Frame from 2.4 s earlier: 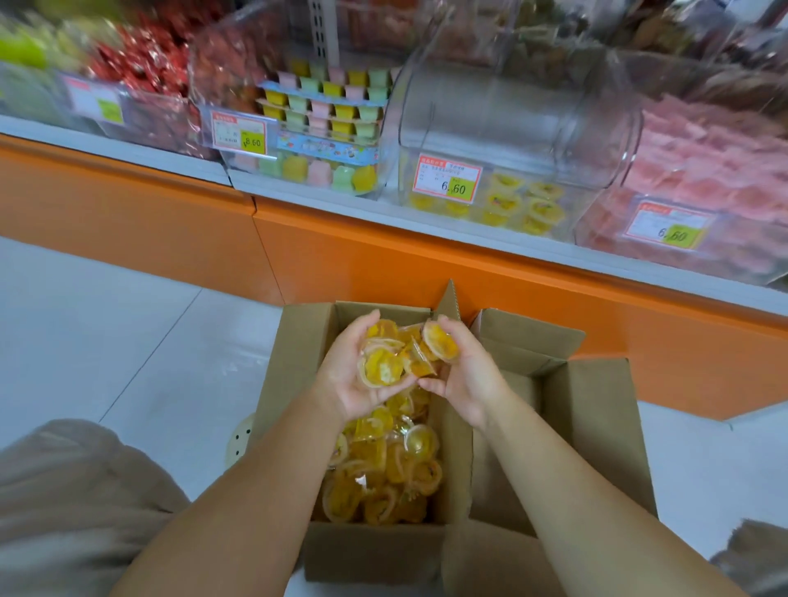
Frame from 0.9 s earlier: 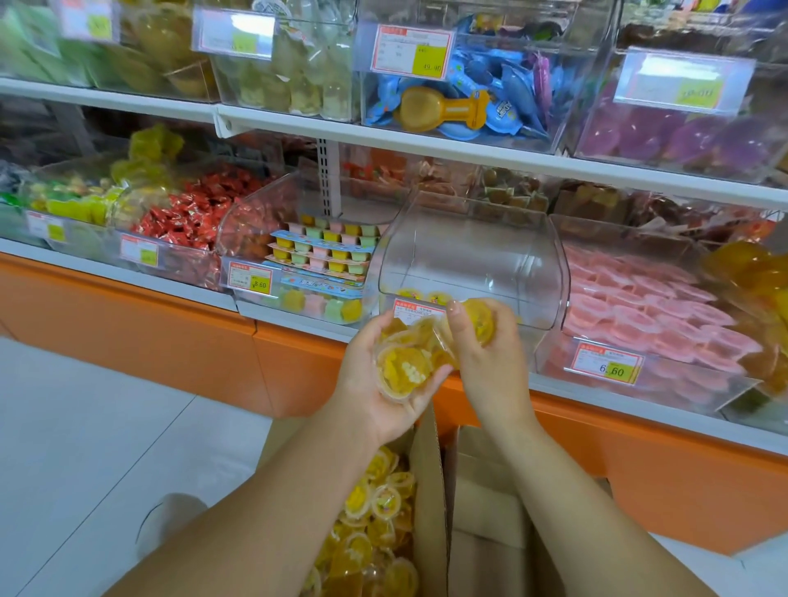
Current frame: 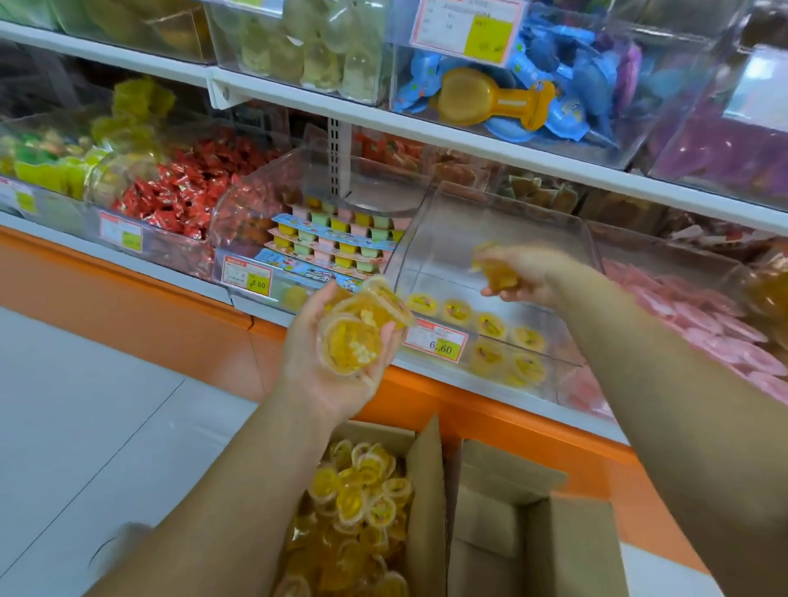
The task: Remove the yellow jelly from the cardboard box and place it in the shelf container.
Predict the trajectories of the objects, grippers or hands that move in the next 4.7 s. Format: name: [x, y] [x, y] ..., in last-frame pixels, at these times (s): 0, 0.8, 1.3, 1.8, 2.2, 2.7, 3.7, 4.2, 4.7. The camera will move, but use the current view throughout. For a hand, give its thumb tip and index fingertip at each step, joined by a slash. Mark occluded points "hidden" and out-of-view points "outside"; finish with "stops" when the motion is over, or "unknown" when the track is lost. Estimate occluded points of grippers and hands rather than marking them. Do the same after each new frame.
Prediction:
handful of yellow jelly cups: [359, 327] [364, 309] [362, 313] [366, 314] [363, 314] [368, 318] [368, 319] [375, 322] [398, 328]
yellow jelly cup: [495, 270] [431, 281] stops
left hand: [350, 276]/[386, 292] [357, 261]/[390, 277] [356, 262]/[388, 280] [359, 265]/[391, 284] [359, 265]/[389, 285] [365, 269]/[392, 289] [367, 267]/[392, 286] [379, 270]/[406, 294] [412, 273]/[437, 296]
right hand: [470, 256]/[476, 262] [436, 275]/[449, 280] [440, 277]/[452, 291] [465, 281]/[467, 268] [458, 291]/[451, 282] [461, 259]/[455, 258] [500, 292]/[510, 293] [498, 284]/[493, 280] [428, 258]/[430, 286]

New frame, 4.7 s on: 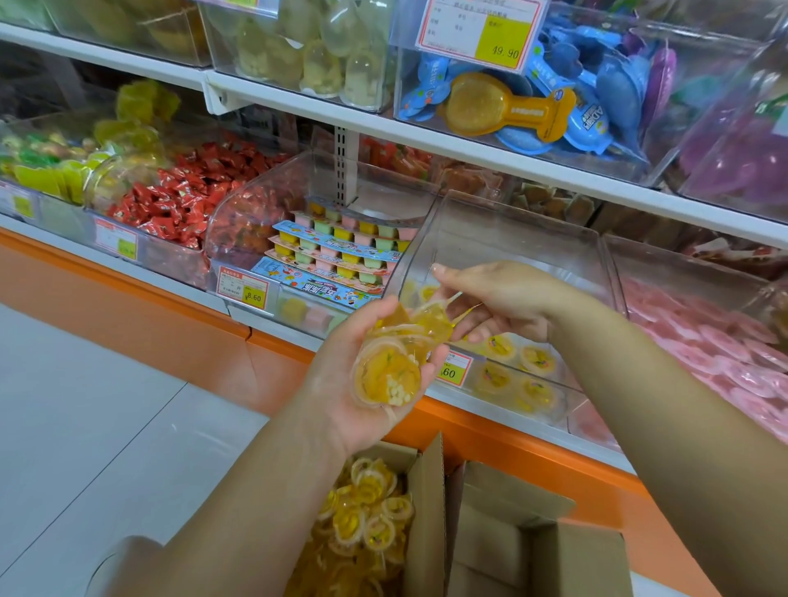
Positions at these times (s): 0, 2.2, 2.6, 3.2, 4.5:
handful of yellow jelly cups: [394, 357] hidden hidden [362, 354] hidden
yellow jelly cup: [437, 320] [531, 330] stops
yellow jelly cup: hidden [470, 259] [443, 275] hidden [441, 276]
right hand: [431, 276]/[433, 305] [470, 256]/[482, 251] [438, 268]/[446, 282] [396, 293]/[394, 280] [473, 274]/[484, 283]

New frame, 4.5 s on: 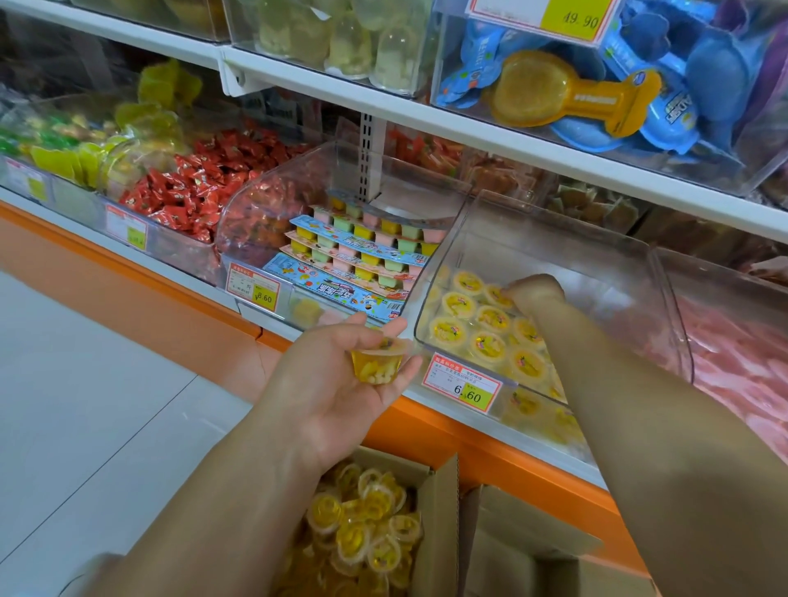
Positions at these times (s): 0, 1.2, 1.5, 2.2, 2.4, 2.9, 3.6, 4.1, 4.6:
yellow jelly cup: [377, 362] [509, 272] [534, 304] stops
handful of yellow jelly cups: hidden hidden hidden hidden hidden [357, 505] [365, 500] [362, 518] [359, 522]
left hand: [390, 339]/[378, 306] [415, 309]/[414, 284] [401, 321]/[409, 303] [363, 500]/[366, 498] [345, 539]/[336, 529] [342, 489]/[325, 480] [353, 479]/[339, 473] [345, 484]/[351, 489] [358, 470]/[371, 491]
right hand: [502, 283]/[513, 293] [525, 273]/[528, 273] [543, 299]/[549, 312] [561, 438]/[556, 420] [434, 516]/[423, 497] [389, 479]/[408, 477] [371, 468]/[388, 472] [361, 468]/[371, 475] [363, 467]/[357, 482]

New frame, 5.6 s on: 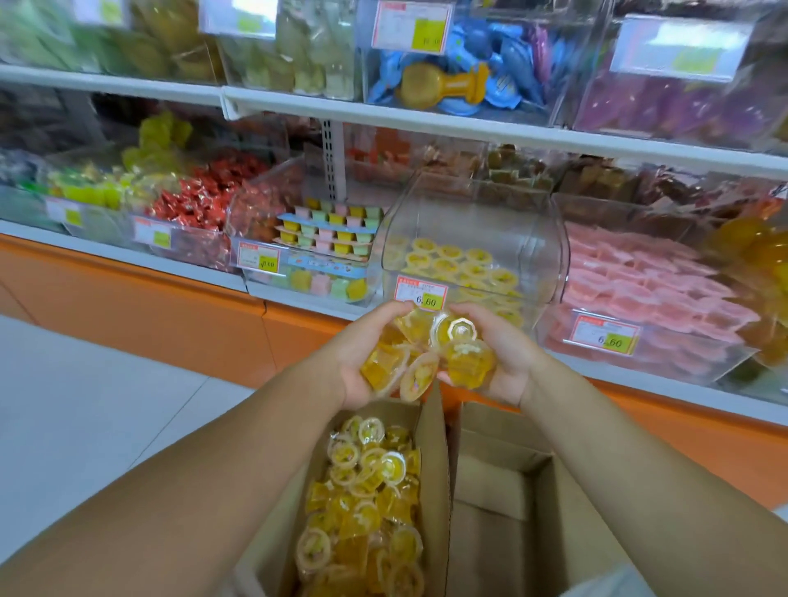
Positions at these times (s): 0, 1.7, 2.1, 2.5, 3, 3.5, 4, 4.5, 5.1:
handful of yellow jelly cups: [425, 351] hidden hidden [378, 252] [366, 236] [360, 236] [358, 245] [357, 248] [360, 238]

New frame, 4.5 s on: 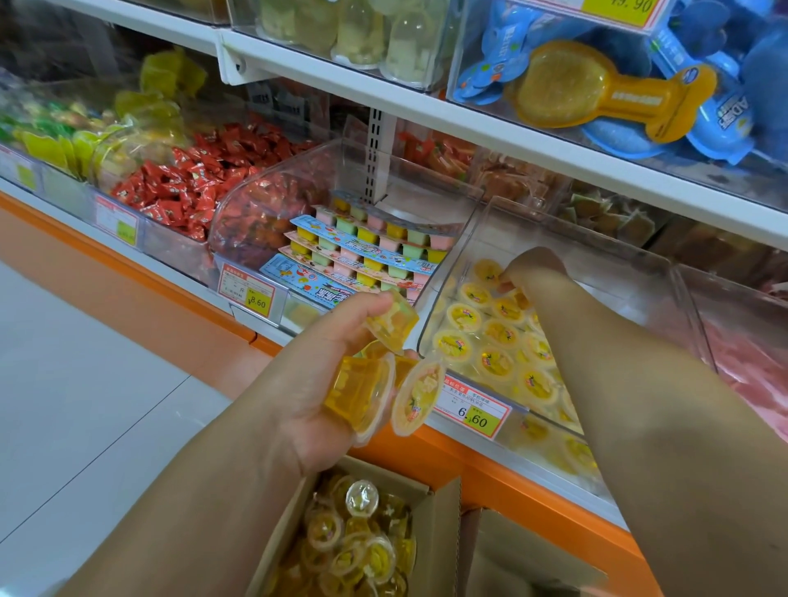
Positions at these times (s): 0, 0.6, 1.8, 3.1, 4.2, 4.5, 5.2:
handful of yellow jelly cups: [385, 375] [394, 372] [388, 373] [434, 391] [404, 375] [403, 378] [408, 385]
yellow jelly cup: [515, 291] [538, 281] [514, 283] hidden [520, 290] stops
yellow jelly cup: hidden hidden hidden [450, 338] [555, 285] [546, 297] [542, 304]
left hand: [403, 297]/[416, 309] [414, 297]/[439, 322] [406, 300]/[415, 316] [460, 309]/[487, 352] [417, 295]/[450, 318] [420, 300]/[451, 321] [424, 304]/[453, 325]
right hand: [499, 287]/[501, 291] [535, 253]/[535, 265] [510, 282]/[505, 276] [474, 316]/[449, 293] [548, 282]/[560, 300] [537, 288]/[570, 295] [564, 311]/[569, 306]

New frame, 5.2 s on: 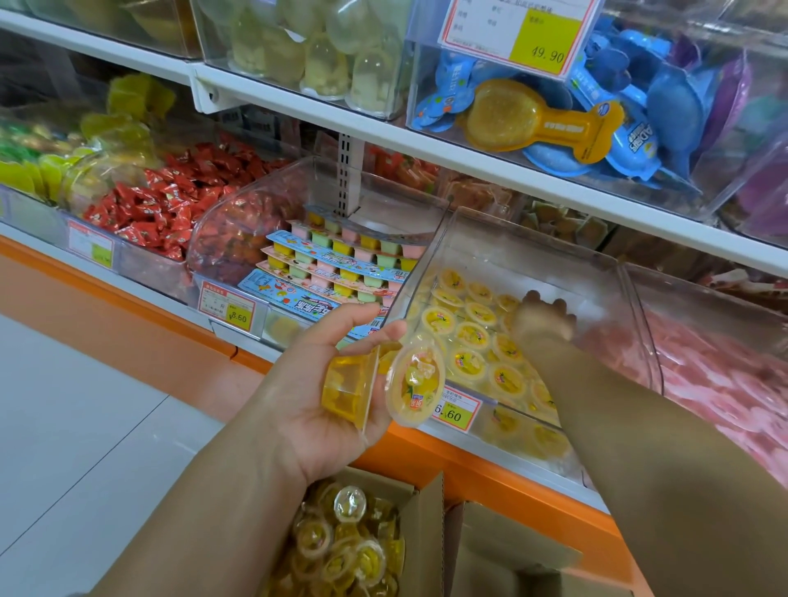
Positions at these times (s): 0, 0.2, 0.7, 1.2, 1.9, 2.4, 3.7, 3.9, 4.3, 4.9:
handful of yellow jelly cups: [384, 384] [388, 385] [392, 381] [393, 385] [358, 379] [359, 386] [398, 373] [379, 349] [347, 363] [343, 361]
yellow jelly cup: hidden hidden hidden [456, 354] [544, 318] hidden hidden hidden hidden hidden
yellow jelly cup: hidden hidden hidden hidden hidden hidden hidden [454, 319] [435, 341] [435, 347]
left hand: [394, 310]/[423, 328] [399, 312]/[427, 331] [401, 310]/[422, 325] [416, 320]/[434, 342] [391, 316]/[405, 329] [391, 320]/[405, 337] [377, 305]/[394, 317] [378, 312]/[382, 314] [357, 332]/[368, 325] [351, 339]/[366, 326]
right hand: [529, 310]/[533, 305] [531, 315]/[529, 308] [504, 291]/[505, 294] [469, 337]/[458, 329] [557, 294]/[554, 292] [529, 331]/[540, 307] [413, 392]/[423, 351] [472, 335]/[468, 315] [463, 327]/[459, 334] [452, 352]/[452, 349]

